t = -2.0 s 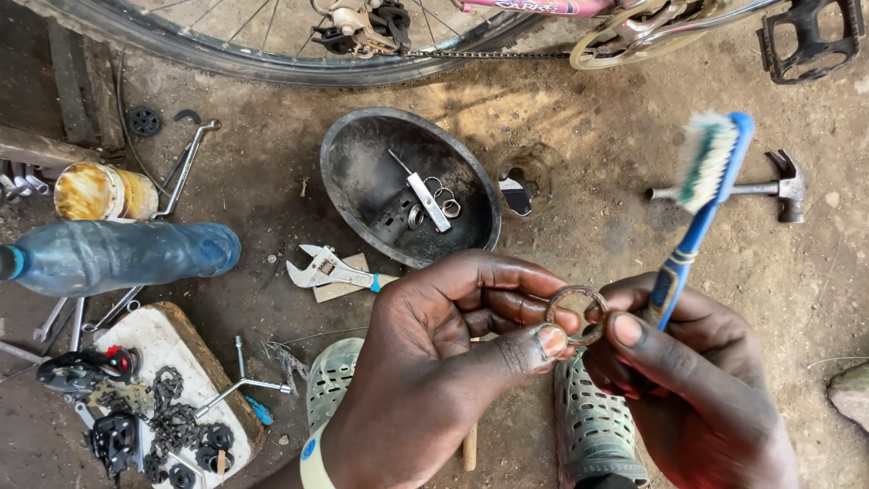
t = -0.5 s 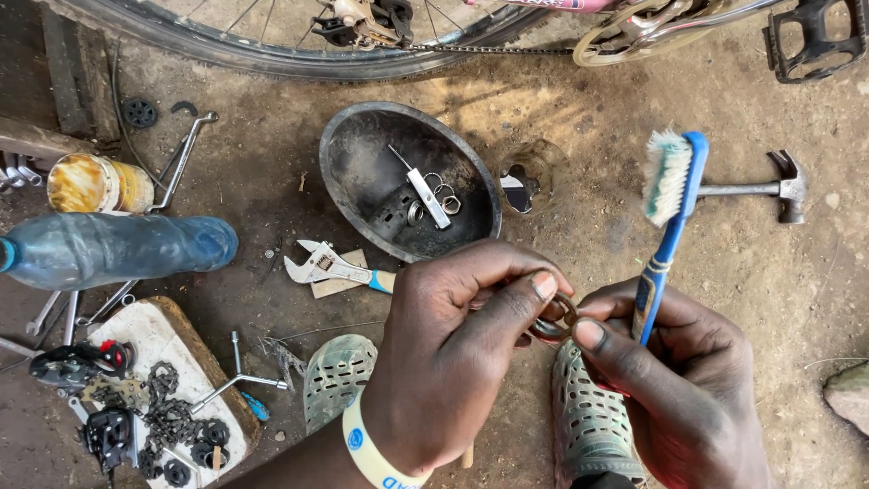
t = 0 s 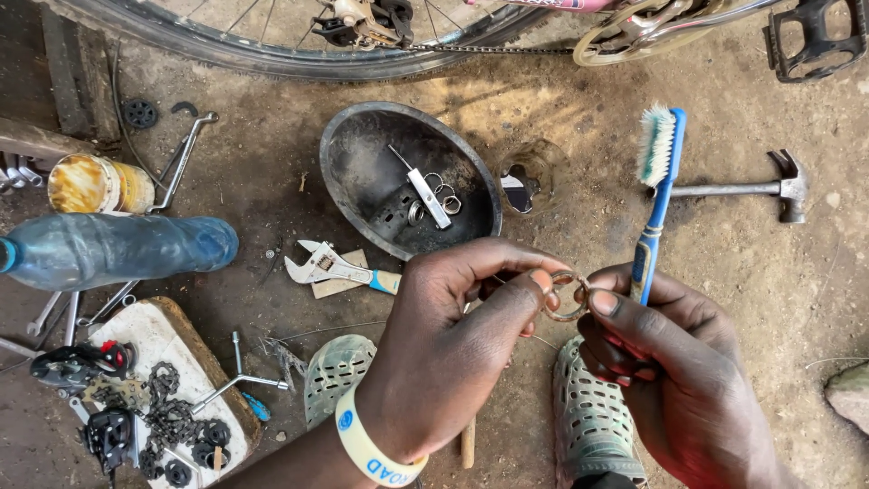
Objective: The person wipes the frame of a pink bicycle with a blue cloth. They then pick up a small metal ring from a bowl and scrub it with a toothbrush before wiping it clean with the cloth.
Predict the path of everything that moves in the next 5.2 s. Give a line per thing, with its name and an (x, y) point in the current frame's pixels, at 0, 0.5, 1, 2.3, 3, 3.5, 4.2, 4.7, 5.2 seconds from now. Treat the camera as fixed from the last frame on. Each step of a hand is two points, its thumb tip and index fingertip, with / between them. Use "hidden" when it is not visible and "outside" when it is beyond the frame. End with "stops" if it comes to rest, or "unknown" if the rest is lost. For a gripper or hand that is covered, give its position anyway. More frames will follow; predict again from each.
small metal ring: (565, 296) (521, 250) (484, 241) (444, 186) (405, 204) hidden hidden hidden (721, 349)
blue and white toothbrush: (657, 215) (559, 253) (535, 281) (524, 312) (518, 282) (474, 226) (469, 258) (469, 258) hidden
left hand: (545, 281)/(574, 283) (507, 251)/(521, 236) (483, 245)/(504, 228) (424, 185)/(439, 179) (398, 202)/(403, 198) (420, 197)/(421, 175) (419, 195)/(409, 189) (595, 139)/(542, 144) (716, 333)/(681, 361)
right hand: (601, 303)/(585, 302) (586, 293)/(560, 305) (558, 313)/(549, 325) (538, 334)/(532, 359) (523, 308)/(521, 322) (472, 256)/(487, 229) (499, 276)/(518, 237) unknown

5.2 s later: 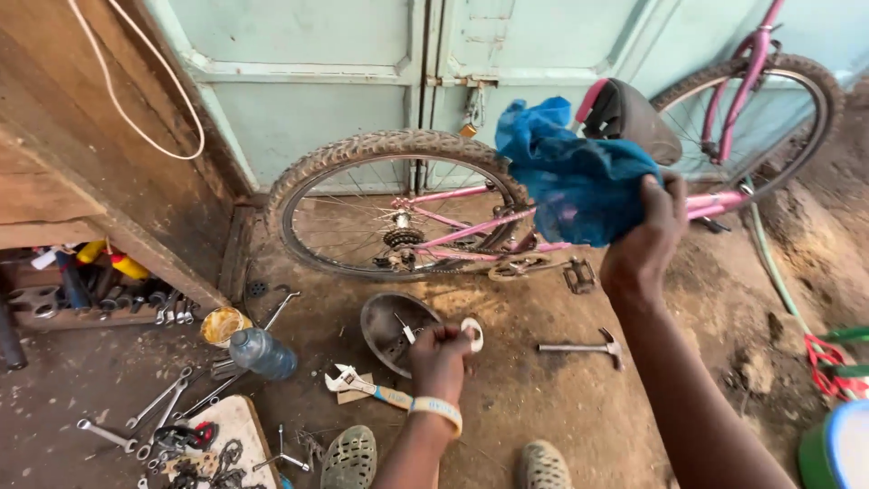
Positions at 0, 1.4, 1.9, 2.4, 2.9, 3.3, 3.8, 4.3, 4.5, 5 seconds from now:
small metal ring: (471, 334) (531, 340) (546, 339) (526, 329) (516, 351) (522, 346) (530, 338) (505, 329) (502, 334) (488, 334)
blue cloth: (577, 177) (546, 372) (532, 421) (545, 366) (533, 343) (534, 361) (535, 373) (547, 365) (538, 374) (541, 362)
left hand: (471, 333)/(464, 335) (523, 352)/(534, 338) (541, 346)/(535, 332) (519, 338)/(522, 321) (520, 350)/(523, 336) (520, 360)/(527, 346) (532, 347)/(525, 334) (506, 334)/(499, 323) (502, 342)/(498, 333) (490, 344)/(486, 336)
right hand: (645, 184)/(645, 198) (556, 343)/(549, 339) (528, 362)/(524, 348) (563, 333)/(564, 321) (551, 360)/(535, 332) (548, 365)/(533, 336) (554, 362)/(544, 337) (604, 325)/(596, 330) (576, 324)/(562, 323) (578, 344)/(586, 335)

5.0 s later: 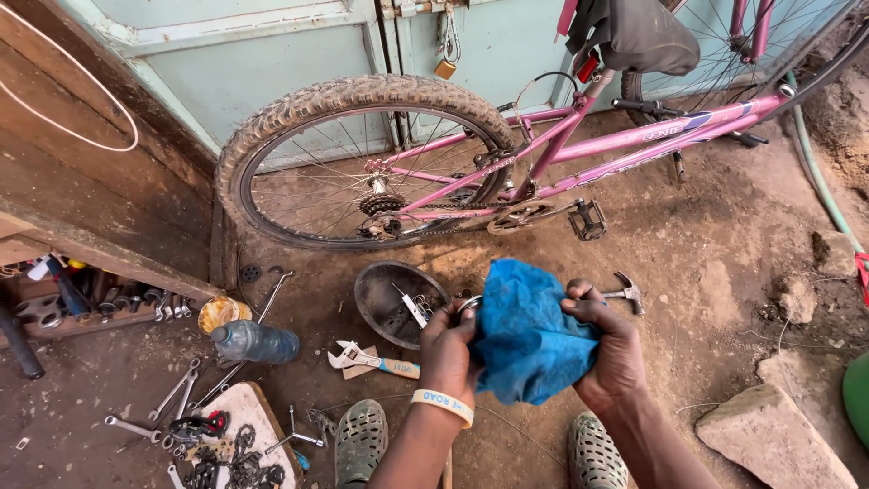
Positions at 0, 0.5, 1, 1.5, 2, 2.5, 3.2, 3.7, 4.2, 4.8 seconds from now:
small metal ring: (471, 304) (489, 293) (497, 311) (518, 303) (511, 307) (511, 315) (521, 302) (516, 306) (517, 309) (516, 300)
blue cloth: (530, 333) (517, 334) (519, 343) (523, 365) (530, 347) (528, 362) (532, 361) (535, 348) (527, 359) (536, 352)
left hand: (474, 316)/(470, 307) (489, 302)/(492, 298) (506, 318)/(507, 308) (519, 316)/(520, 307) (518, 315)/(517, 303) (509, 323)/(514, 315) (518, 315)/(516, 305) (521, 312)/(526, 310) (521, 315)/(524, 313) (526, 310)/(524, 301)
right hand: (568, 311)/(579, 299) (512, 312)/(523, 304) (518, 316)/(517, 301) (533, 315)/(533, 314) (529, 316)/(527, 301) (530, 316)/(524, 312) (544, 305)/(541, 300) (540, 309)/(532, 303) (532, 310)/(528, 299) (541, 302)/(535, 298)

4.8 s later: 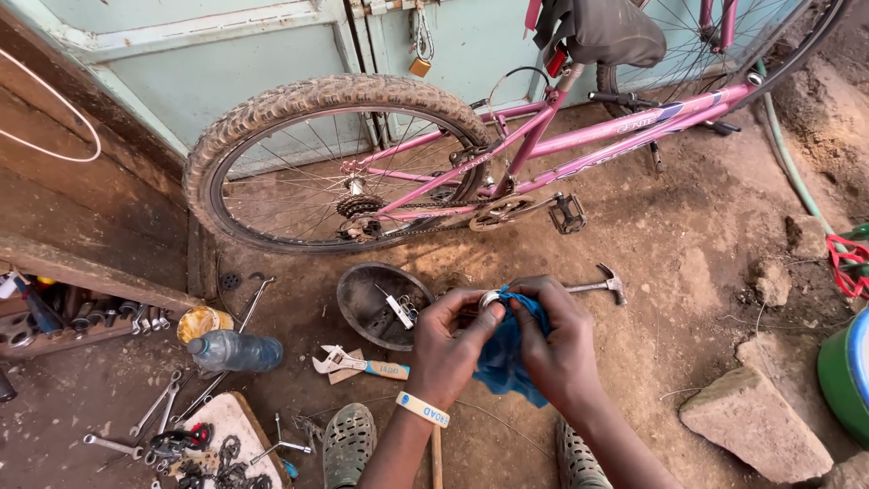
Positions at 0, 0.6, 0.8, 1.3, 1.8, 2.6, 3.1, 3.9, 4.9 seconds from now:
small metal ring: (490, 299) (478, 292) (468, 284) (468, 291) hidden hidden (487, 302) (460, 307) hidden
blue cloth: (511, 350) (488, 370) (489, 375) (481, 346) (488, 340) (515, 347) (517, 345) (472, 366) (477, 272)
left hand: (500, 308)/(499, 299) (476, 305)/(473, 287) (465, 295)/(465, 280) (456, 293)/(465, 285) (466, 295)/(466, 288) (499, 309)/(510, 288) (483, 294)/(499, 272) (457, 294)/(466, 282) (396, 316)/(387, 301)
right hand: (514, 299)/(508, 296) (494, 317)/(487, 310) (484, 318)/(479, 305) (473, 328)/(468, 312) (479, 319)/(481, 298) (511, 297)/(515, 286) (527, 290)/(529, 287) (470, 340)/(452, 318) (499, 262)/(507, 229)

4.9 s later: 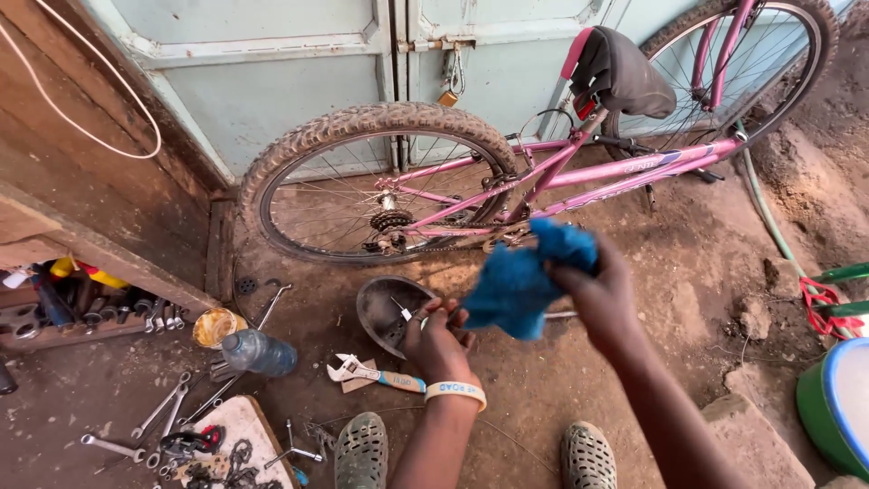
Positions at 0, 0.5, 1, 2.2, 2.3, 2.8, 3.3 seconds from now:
small metal ring: hidden hidden hidden (561, 317) (562, 318) (555, 309) (546, 308)
blue cloth: (527, 280) (515, 78) (523, 155) stops
left hand: (447, 317)/(440, 303) (465, 312)/(464, 304) (477, 325)/(472, 316) (545, 323)/(542, 316) (546, 323)/(540, 311) (542, 310)/(531, 294) (533, 309)/(524, 299)
right hand: (549, 271)/(557, 243) (571, 118)/(564, 116) (517, 340)/(514, 337) (562, 315)/(562, 306) (566, 311)/(563, 305) (571, 316)/(562, 295) (559, 315)/(552, 294)

